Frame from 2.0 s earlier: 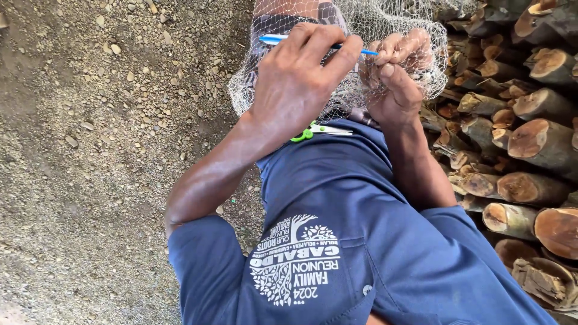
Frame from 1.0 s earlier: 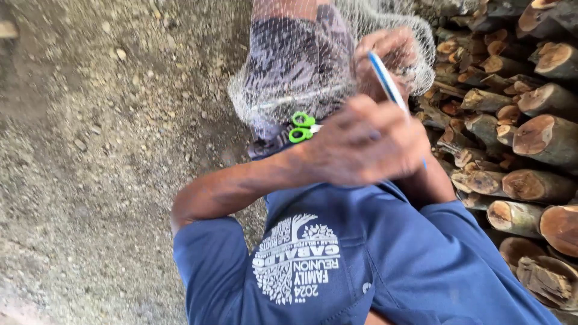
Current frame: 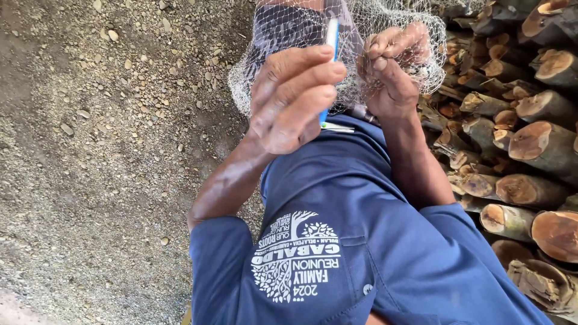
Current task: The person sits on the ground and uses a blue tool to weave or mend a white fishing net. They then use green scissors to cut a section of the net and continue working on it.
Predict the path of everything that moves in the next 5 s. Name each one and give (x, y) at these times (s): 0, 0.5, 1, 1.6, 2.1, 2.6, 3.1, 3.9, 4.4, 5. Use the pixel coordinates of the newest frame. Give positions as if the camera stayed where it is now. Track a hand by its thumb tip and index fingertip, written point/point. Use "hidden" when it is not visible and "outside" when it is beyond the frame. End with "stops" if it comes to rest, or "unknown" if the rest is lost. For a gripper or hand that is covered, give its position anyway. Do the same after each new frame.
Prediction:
blue netting needle: (330, 68) (354, 105) (357, 111) (354, 103) (352, 106) (352, 105) (349, 104) (335, 104) (286, 106) (226, 84)
white fishing net: (348, 56) (349, 54) (346, 57) (343, 57) (344, 57) (343, 59) (341, 59) (341, 60) (347, 63) (348, 68)
left hand: (327, 102)/(329, 89) (357, 81)/(357, 55) (365, 85)/(360, 59) (363, 82)/(358, 49) (361, 83)/(358, 46) (351, 102)/(356, 88) (346, 102)/(350, 95) (319, 114)/(322, 100) (255, 121)/(246, 108) (194, 85)/(185, 75)
right hand: (378, 61)/(390, 54) (381, 62)/(392, 55) (379, 67)/(391, 61) (379, 67)/(390, 60) (376, 67)/(365, 60) (374, 69)/(388, 60) (366, 72)/(382, 66) (364, 76)/(375, 74) (369, 73)/(384, 68) (359, 73)/(366, 65)

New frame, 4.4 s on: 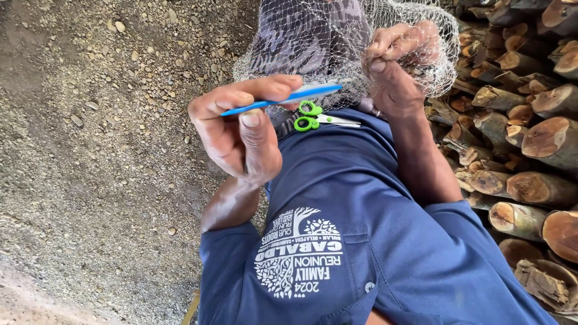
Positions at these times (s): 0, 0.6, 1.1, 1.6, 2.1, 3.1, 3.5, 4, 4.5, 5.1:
blue netting needle: (282, 98) (214, 75) (200, 29) (294, 83) (376, 196) (404, 240) stops
green-handled scissors: (322, 118) (322, 118) (322, 118) (322, 118) (322, 118) (318, 114) (319, 115) (309, 161) (321, 81) (326, 82)
white fishing net: (350, 52) (352, 58) (354, 58) (357, 54) (343, 62) (343, 73) (355, 74) (347, 65) (350, 63) (351, 59)
left hand: (250, 113)/(241, 100) (184, 76)/(173, 65) (173, 22)/(159, 3) (287, 88)/(304, 77) (354, 222)/(373, 223) (314, 132)/(331, 121) (299, 119)/(324, 101) (298, 181)/(301, 156) (295, 72)/(314, 57) (303, 75)/(321, 59)
right hand: (374, 62)/(390, 57) (364, 63)/(371, 54) (367, 56)/(373, 54) (391, 48)/(404, 40) (395, 62)/(393, 49) (388, 88)/(390, 72) (404, 93)/(446, 59) (381, 91)/(372, 78) (381, 98)/(422, 51) (376, 94)/(409, 64)

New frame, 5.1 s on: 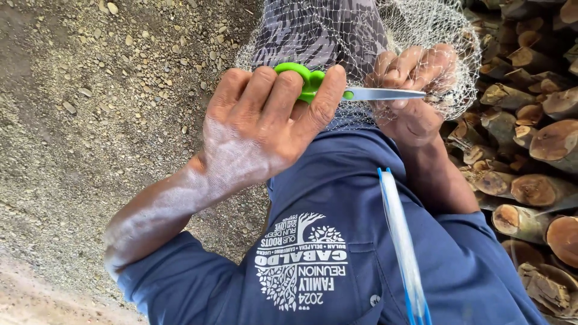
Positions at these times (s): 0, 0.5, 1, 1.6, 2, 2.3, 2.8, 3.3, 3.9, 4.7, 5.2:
green-handled scissors: (344, 94) (315, 39) (330, 72) (335, 128) (356, 144) (339, 129) (345, 138) (357, 139) (346, 132) (359, 132) (377, 134)
white fishing net: (366, 63) (381, 55) (368, 58) (365, 62) (366, 67) (381, 64) (386, 59) (381, 55) (394, 54) (370, 50) (362, 59)
left hand: (319, 86)/(340, 70) (316, 68)/(322, 16) (335, 85)/(343, 40) (333, 142)/(348, 112) (348, 161)/(364, 130) (335, 146)/(347, 116) (333, 152)/(354, 126) (339, 153)/(366, 125) (330, 145)/(352, 117) (341, 147)/(367, 119) (356, 148)/(381, 120)
right hand: (391, 101)/(429, 72) (402, 78)/(416, 76) (447, 40)/(441, 39) (468, 25)/(462, 18) (478, 24)/(471, 24) (493, 38)/(478, 19) (501, 43)/(492, 37) (531, 40)/outside (506, 47)/outside (513, 4)/outside outside/(512, 6)

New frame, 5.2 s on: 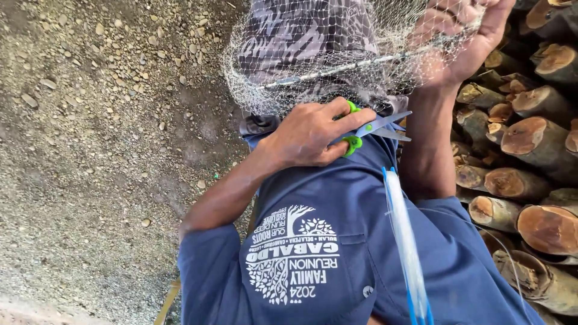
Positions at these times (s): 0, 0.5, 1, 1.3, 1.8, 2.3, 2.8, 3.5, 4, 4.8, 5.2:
green-handled scissors: (368, 128) (371, 126) (376, 128) (355, 100) (333, 22) outside outside outside outside outside outside
white fishing net: (352, 54) (352, 55) (356, 56) (358, 55) (357, 55) (358, 13) outside outside outside outside outside
left hand: (346, 143)/(371, 115) (351, 138)/(375, 110) (355, 138)/(381, 111) (338, 113)/(359, 81) unknown
right hand: outside/(495, 6) (511, 5)/outside (479, 28)/(456, 4) (474, 21)/(461, 19) (477, 21)/(471, 34) (450, 11)/(442, 7) outside/(394, 6) outside outside outside outside

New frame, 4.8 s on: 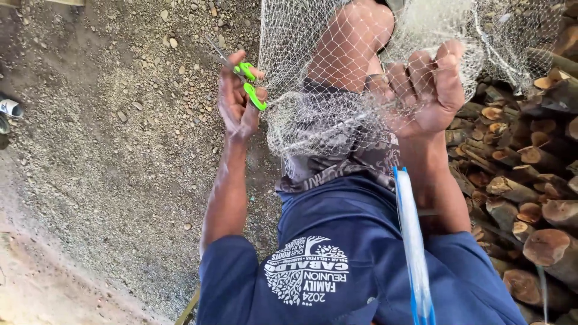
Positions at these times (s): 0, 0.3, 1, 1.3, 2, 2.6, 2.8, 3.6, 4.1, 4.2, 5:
green-handled scissors: (238, 71) (242, 72) (274, 67) (289, 61) (309, 58) (309, 56) (310, 55) (308, 55) (311, 61) (310, 61) (305, 61)
white fishing net: (357, 88) (368, 75) (373, 71) (394, 69) (407, 68) (409, 68) (410, 70) (410, 67) (402, 59) stops
left hand: (258, 83)/(242, 57) (261, 84)/(247, 58) (293, 80)/(281, 53) (307, 73)/(296, 45) (326, 72)/(317, 44) (324, 70)/(317, 42) (327, 70)/(319, 42) (324, 70)/(318, 43) (327, 75)/(318, 47) (327, 76)/(317, 49) (320, 76)/(312, 49)
right hand: (447, 66)/(442, 75) (470, 58)/(468, 54) (500, 50)/(447, 74) (485, 49)/(473, 53) (533, 29)/(504, 18) (540, 46)/(480, 65) (528, 51)/(474, 64) (516, 33)/(485, 30) (502, 13)/outside (500, 12)/(464, 27) unknown

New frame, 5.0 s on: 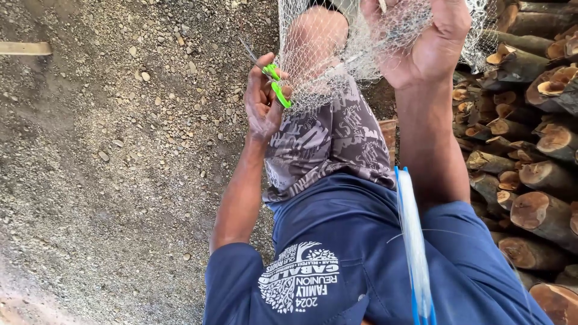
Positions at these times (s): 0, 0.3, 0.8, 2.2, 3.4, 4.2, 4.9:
green-handled scissors: (267, 71) (267, 71) (268, 72) (362, 65) (348, 24) (353, 16) (353, 15)
white fishing net: (357, 52) (356, 53) (357, 54) (383, 47) (395, 56) stops
left hand: (284, 83)/(272, 59) (285, 84)/(272, 59) (287, 83)/(273, 59) (353, 108)/(370, 61) (334, 37)/outside (347, 26)/outside (337, 19)/outside

